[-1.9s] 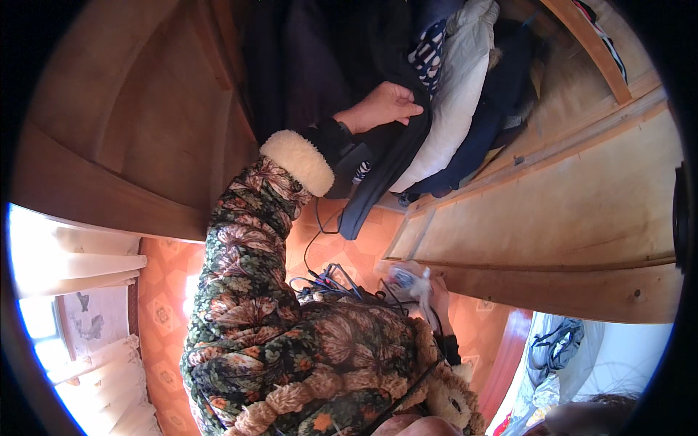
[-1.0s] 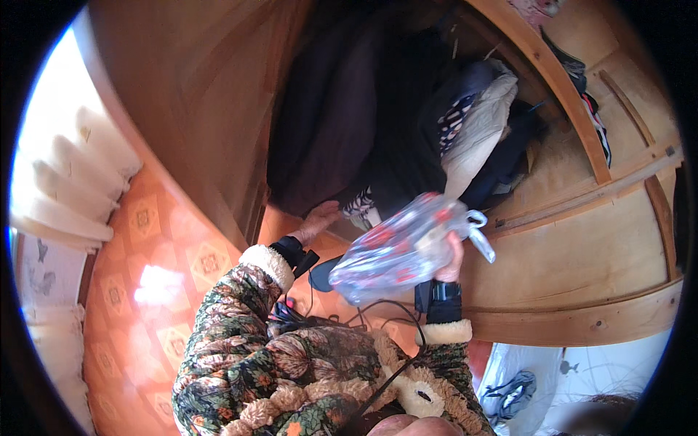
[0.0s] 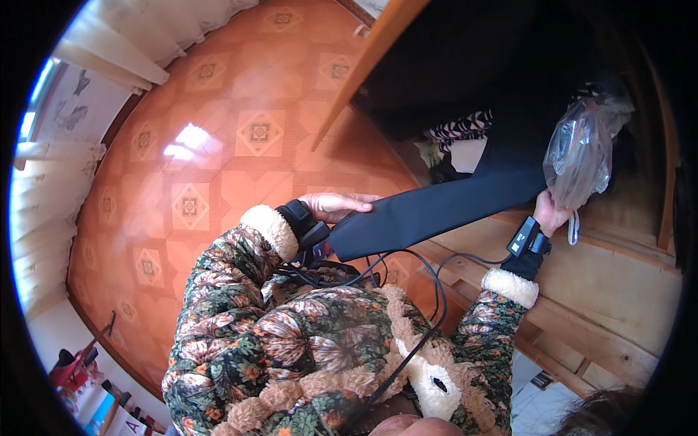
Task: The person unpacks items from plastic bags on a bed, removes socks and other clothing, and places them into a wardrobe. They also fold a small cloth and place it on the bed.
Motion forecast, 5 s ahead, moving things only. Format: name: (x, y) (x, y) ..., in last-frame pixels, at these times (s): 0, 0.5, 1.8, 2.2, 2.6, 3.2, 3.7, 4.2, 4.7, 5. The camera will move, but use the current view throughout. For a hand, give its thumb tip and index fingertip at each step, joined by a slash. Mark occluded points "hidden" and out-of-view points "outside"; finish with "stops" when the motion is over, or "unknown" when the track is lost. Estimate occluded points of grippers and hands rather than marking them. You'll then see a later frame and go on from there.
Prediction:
black trousers: (507, 163) (479, 108) (493, 119) (517, 110) (526, 105) (514, 112) (502, 119) (495, 120) (491, 118) (472, 108)
clear plastic bag of clothing: (578, 156) (497, 170) (450, 272) (445, 285) (445, 289) (461, 261) (456, 271) (453, 276) (448, 270) (447, 259)
left hand: (371, 210)/(388, 208) (389, 220)/(408, 194) (465, 238)/(481, 209) (467, 248)/(475, 219) (471, 269)/(472, 249) (479, 216)/(470, 212) (468, 190)/(473, 193) (458, 189)/(462, 190) (419, 207)/(427, 205) (370, 180)/(377, 174)
right hand: (576, 193)/(573, 183) (547, 192)/(535, 175) (455, 253)/(462, 235) (457, 261)/(463, 241) (457, 265)/(458, 250) (459, 258)/(497, 225) (458, 264)/(478, 246) (454, 269)/(473, 252) (445, 262)/(462, 239) (445, 259)/(464, 229)

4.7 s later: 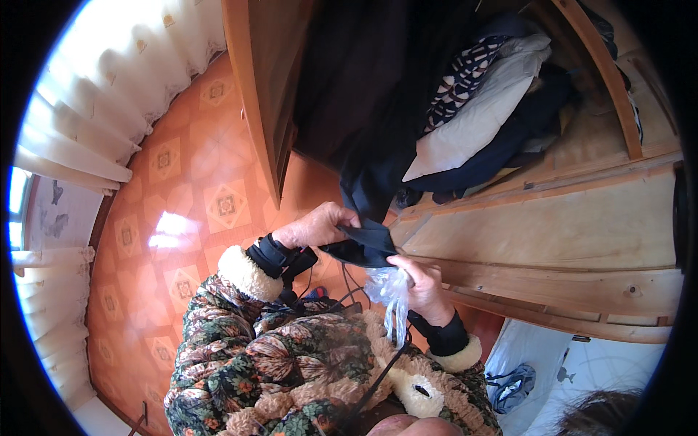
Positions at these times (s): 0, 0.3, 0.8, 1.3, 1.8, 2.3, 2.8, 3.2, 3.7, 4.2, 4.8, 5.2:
black trousers: (387, 136) (388, 126) (413, 64) (423, 49) (429, 56) (430, 57) (423, 71) (402, 85) (397, 126) (393, 130) (392, 133) (386, 114)
clear plastic bag of clothing: (389, 289) (386, 279) (419, 241) (456, 227) (453, 232) (450, 236) (430, 239) (369, 202) (370, 223) (378, 222) (373, 227) (400, 222)
left hand: (352, 240)/(359, 236) (317, 227)/(321, 220) (408, 147)/(411, 124) (389, 78)/(384, 63) (407, 102)/(400, 91) (409, 114)/(408, 105) (402, 141)/(394, 150) (429, 131)/(423, 145) (325, 178)/(332, 169) (326, 217)/(339, 199) (331, 195)/(335, 189) (345, 165)/(352, 165)
right hand: (385, 283)/(392, 257) (385, 280)/(392, 248) (418, 244)/(432, 218) (462, 221)/(475, 209) (462, 227)/(472, 218) (461, 233)/(468, 224) (442, 224)/(451, 212) (391, 163)/(389, 161) (414, 189)/(397, 189) (432, 190)/(414, 182) (427, 194)/(409, 187) (417, 199)/(417, 184)

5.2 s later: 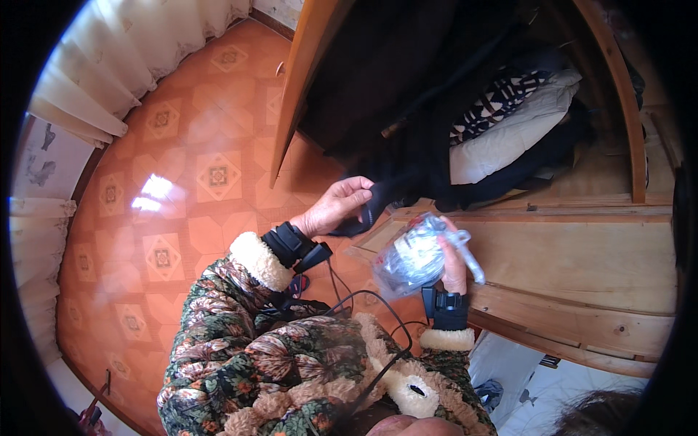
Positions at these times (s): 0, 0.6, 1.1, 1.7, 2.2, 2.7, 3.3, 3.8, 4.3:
black trousers: (425, 147) (411, 153) (399, 157) (396, 167) (410, 154) (442, 81) (492, 59) (581, 114) (581, 114)
clear plastic bag of clothing: (414, 258) (384, 274) (389, 285) (398, 285) (396, 288) (410, 280) (457, 300) (519, 273) (506, 304)
left hand: (367, 195)/(374, 195) (397, 246)/(404, 233) (387, 243)/(396, 238) (356, 225)/(358, 226) (353, 218)/(357, 224) (351, 183)/(354, 156) (435, 149)/(438, 125) (484, 193)/(481, 212) (477, 253)/(481, 224)
right hand: (436, 238)/(436, 219) (396, 244)/(393, 240) (403, 253)/(403, 260) (422, 255)/(426, 264) (419, 255)/(422, 258) (415, 266)/(411, 253) (471, 290)/(476, 274) (567, 316)/(566, 296) (528, 358)/(534, 322)

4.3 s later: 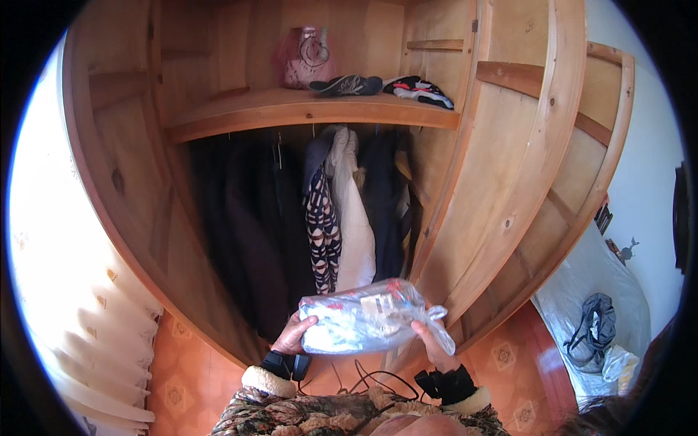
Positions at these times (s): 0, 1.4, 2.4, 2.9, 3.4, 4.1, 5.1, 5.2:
clear plastic bag of clothing: (365, 319) (531, 430) (593, 423) (620, 401) (636, 355) (625, 349) stops
white printed plastic bag: hidden (609, 352) (609, 352) (609, 352) (610, 349) (619, 344) stops
left hand: (316, 319)/(323, 305) (563, 378)/(561, 378) (615, 337)/(615, 338) (628, 342)/(625, 342) (630, 337)/(629, 329) (642, 330)/(642, 330) (647, 334)/(647, 333) (644, 329)/(644, 327)
right hand: (416, 323)/(419, 302) (578, 435)/(576, 432) unknown

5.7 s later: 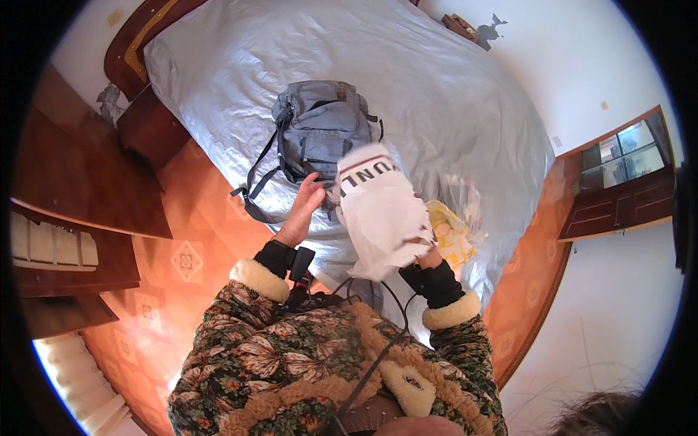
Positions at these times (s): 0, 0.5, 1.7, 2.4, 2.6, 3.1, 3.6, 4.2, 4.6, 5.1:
white printed plastic bag: (380, 213) (328, 201) (342, 188) (364, 189) (363, 179) (346, 167) hidden hidden hidden (398, 167)
yellow striped plastic bag: (449, 234) (449, 234) (449, 234) (449, 234) (449, 234) (445, 250) (447, 252) (455, 267) (456, 257) (457, 269)
pink patterned towel: hidden hidden hidden hidden hidden hidden hidden hidden (507, 269) (539, 310)
left hand: (326, 195)/(330, 177) (293, 202)/(300, 197) (312, 220)/(318, 216) (354, 204)/(352, 175) (346, 195)/(347, 170) (334, 183)/(336, 172) unknown
right hand: (391, 226)/(386, 212) (384, 235)/(380, 212) (359, 229)/(376, 197) (381, 217)/(387, 196) (424, 203)/(430, 190) (440, 263)/(446, 269) (465, 256)/(471, 254) (450, 255)/(459, 254) (521, 283)/(516, 275) (565, 337)/(569, 322)

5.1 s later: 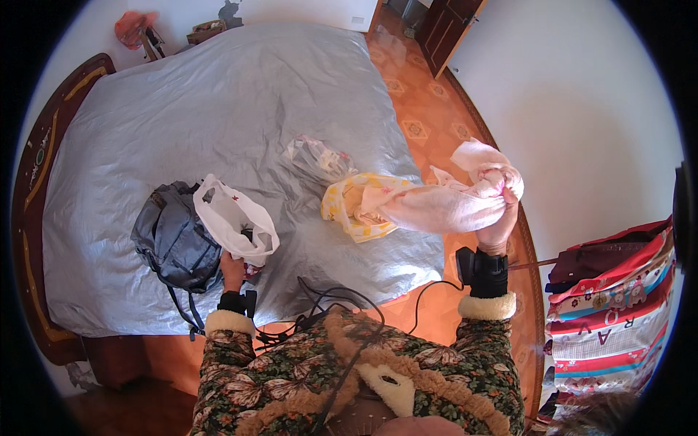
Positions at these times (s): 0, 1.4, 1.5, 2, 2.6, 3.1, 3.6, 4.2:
white printed plastic bag: (236, 221) (322, 187) stops
pink patterned towel: (453, 198) (515, 211) (516, 211) (484, 219) (464, 178) (410, 179) (332, 174) (376, 164)
left hand: (239, 251)/(236, 243) (345, 208)/(334, 182) (396, 220)/(395, 187) (481, 192)/(489, 187) (438, 129)/(438, 104) (380, 100)/(366, 40) (180, 132)/(174, 107) (231, 118)/(229, 110)
right hand: (508, 191)/(497, 172) (564, 226)/(557, 187) (562, 222)/(553, 184) (546, 202)/(529, 190) (524, 176)/(511, 163) (483, 135)/(477, 96) (418, 126)/(411, 117) (435, 115)/(428, 111)

